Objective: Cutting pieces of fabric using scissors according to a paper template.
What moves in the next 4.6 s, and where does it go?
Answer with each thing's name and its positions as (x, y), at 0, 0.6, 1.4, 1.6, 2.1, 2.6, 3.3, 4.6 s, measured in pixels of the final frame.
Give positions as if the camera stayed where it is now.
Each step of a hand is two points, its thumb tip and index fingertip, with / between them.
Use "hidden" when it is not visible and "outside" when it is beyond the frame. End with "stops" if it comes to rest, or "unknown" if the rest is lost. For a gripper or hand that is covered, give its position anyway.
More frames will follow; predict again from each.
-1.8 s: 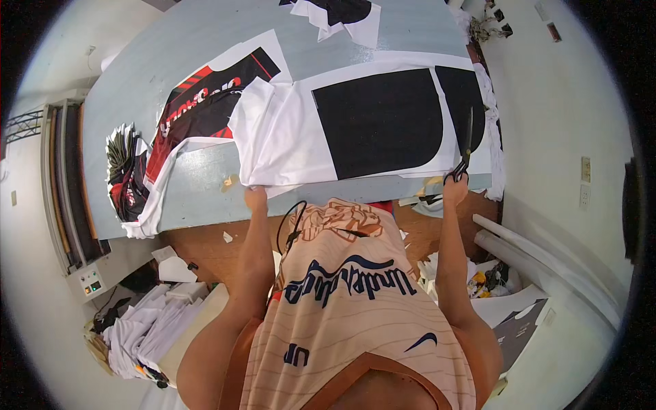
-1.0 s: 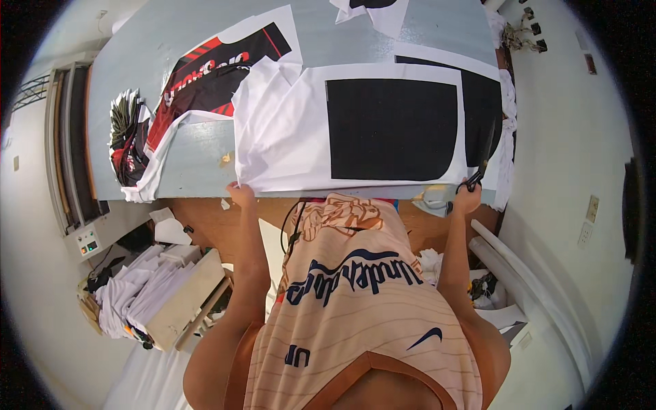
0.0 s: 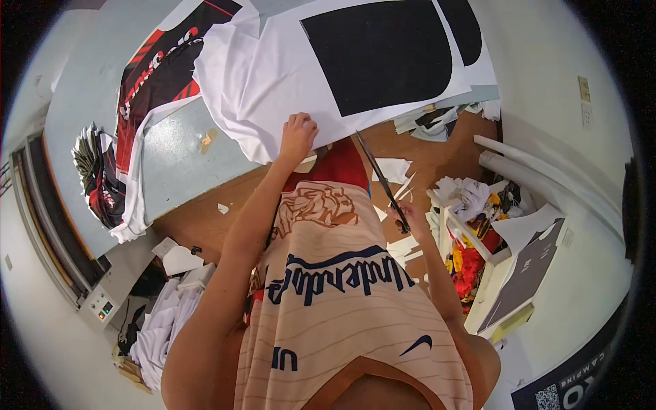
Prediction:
large black-handled scissors: (385, 187) (377, 190) (379, 187) (381, 180) (361, 169) (360, 174) (363, 157) (363, 131)
black panel on white fabric: (377, 56) (378, 60) (379, 63) (380, 61) (381, 57) (389, 66) stops
plain white fabric section: (258, 87) (260, 90) (262, 87) (263, 87) (266, 88) (272, 87) stops
left hand: (319, 135)/(315, 127) (318, 132)/(316, 129) (314, 131)/(314, 128) (316, 134)/(315, 131) (322, 151)/(326, 134) (325, 153)/(329, 136) (321, 158)/(329, 139) (329, 168)/(341, 151)
right hand: (388, 208)/(397, 216) (379, 213)/(383, 215) (378, 206)/(384, 211) (382, 202)/(385, 204) (356, 188)/(363, 196) (355, 192)/(360, 203) (358, 180)/(367, 190) (356, 144)/(367, 161)

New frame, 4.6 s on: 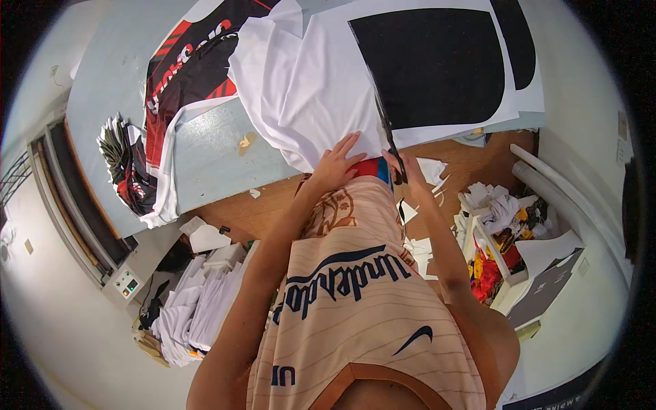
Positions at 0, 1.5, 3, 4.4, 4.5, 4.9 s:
large black-handled scissors: (390, 137) (369, 69) (383, 143) (521, 173) (530, 161) (457, 77)
black panel on white fabric: (430, 68) (430, 68) (430, 68) outside outside outside
black panel with white border: (518, 43) (518, 43) (518, 43) outside outside outside
left hand: (354, 173)/(367, 156) (357, 178)/(369, 163) (338, 274)/(336, 270) outside outside (319, 99)/(298, 90)
right hand: (381, 152)/(392, 169) (357, 93)/(374, 112) (409, 117)/(421, 135) (511, 177)/(507, 185) (515, 173)/(509, 180) (457, 106)/(462, 108)

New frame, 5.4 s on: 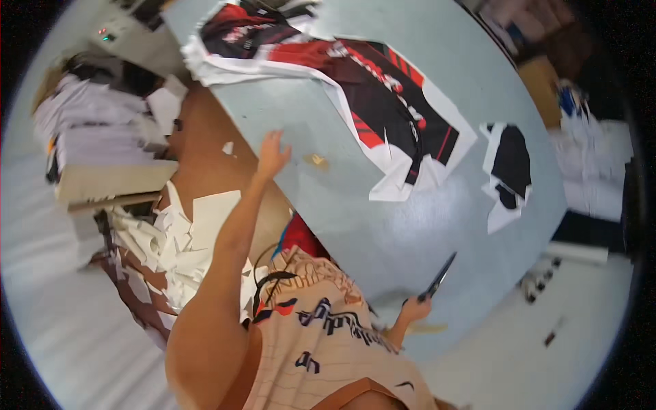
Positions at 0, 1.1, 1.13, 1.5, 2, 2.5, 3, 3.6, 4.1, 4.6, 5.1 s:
large black-handled scissors: (434, 285) (419, 303) stops
long red and black printed jersey fabric: (379, 94) (374, 90) (369, 87) (355, 82) (377, 49) (329, 46) (327, 82) (356, 110) (379, 73) (496, 65) (402, 105)
left hand: (293, 149)/(287, 132) (316, 99)/(322, 82) (310, 92)/(316, 75) (278, 89)/(285, 79) outside (285, 75)/(296, 56) (273, 63)/(280, 52) (314, 129)/(341, 115) outside outside (297, 91)/(324, 79)
right hand: (418, 295)/(425, 294) (370, 143)/(377, 140) (371, 142)/(377, 141) (480, 198)/(485, 204) (596, 327)/(598, 332) (355, 116)/(391, 81) (378, 128)/(385, 94) (343, 163)/(359, 140) (477, 219)/(485, 208) unknown

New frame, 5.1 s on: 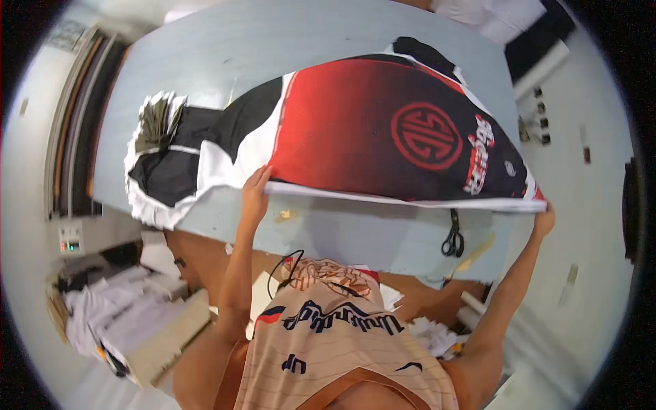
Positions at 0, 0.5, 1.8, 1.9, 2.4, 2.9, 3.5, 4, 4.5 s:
large black-handled scissors: (454, 230) (454, 230) (440, 189) (441, 172) (453, 214) (394, 212) (383, 238) (332, 285) (408, 230)
long red and black printed jersey fabric: (343, 128) (334, 134) (356, 156) (360, 152) (357, 166) (353, 164) (348, 174) (354, 178) (346, 169)
left hand: (262, 193)/(272, 166) (285, 195)/(293, 173) (292, 223)/(298, 213) (294, 222)/(298, 213) (301, 238)/(294, 227) (281, 240)/(289, 224) (258, 234)/(256, 225) (258, 229)/(257, 221) (247, 217)/(239, 183)
right hand: (545, 206)/(550, 199) (486, 213)/(497, 214) (426, 209)/(435, 207) (432, 197)/(440, 193) (441, 236)/(452, 232) (378, 229)/(384, 230) (360, 254)/(365, 258) (317, 298)/(318, 306) (394, 227)/(394, 233)

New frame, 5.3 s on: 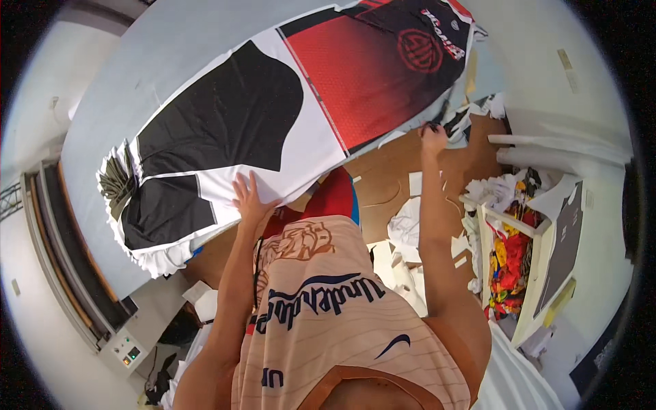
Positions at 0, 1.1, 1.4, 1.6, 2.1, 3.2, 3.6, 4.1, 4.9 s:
large black-handled scissors: (439, 118) (328, 63) (360, 46) (379, 9) outside (441, 50) (388, 48) (409, 79) (344, 182)
long red and black printed jersey fabric: (328, 92) (282, 50) (277, 33) (271, 21) outside (273, 49) (276, 55) (298, 83) (312, 111)
left hand: (270, 208)/(241, 178) (195, 134)/(194, 132) (173, 130)/(174, 131) (152, 104)/(153, 105) (100, 111)/(97, 110) (236, 176)/(235, 171) (255, 180)/(232, 166) (265, 194)/(241, 187) (268, 199)/(243, 192)
right hand: (411, 124)/(411, 125) (321, 95)/(335, 86) (366, 73)/(370, 64) (380, 29)/(384, 23) outside (442, 67)/(447, 63) (389, 70)/(397, 65) (401, 100)/(411, 103) (345, 202)/(354, 211)

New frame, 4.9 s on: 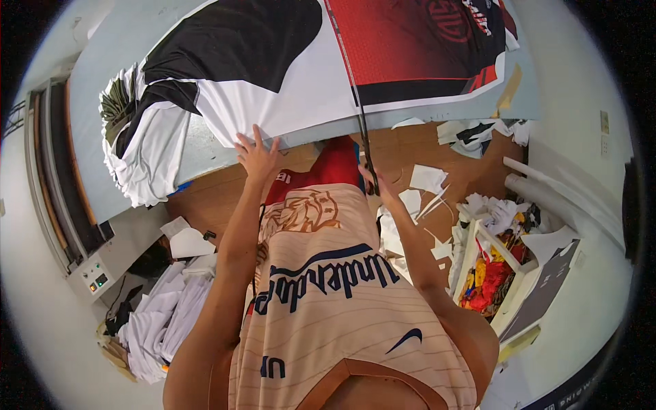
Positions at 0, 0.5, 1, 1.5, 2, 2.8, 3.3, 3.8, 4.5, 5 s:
large black-handled scissors: (367, 147) (366, 141) (367, 147) (367, 147) (364, 148) (370, 160) (365, 145) (359, 130) (359, 128) (356, 111)
right hand: (360, 169)/(367, 182) (355, 161)/(367, 176) (362, 165)/(370, 181) (361, 165)/(367, 180) (355, 163)/(366, 179) (367, 184)/(375, 197) (360, 165)/(367, 180) (351, 146)/(362, 163) (350, 143)/(361, 159) (346, 126)/(358, 142)

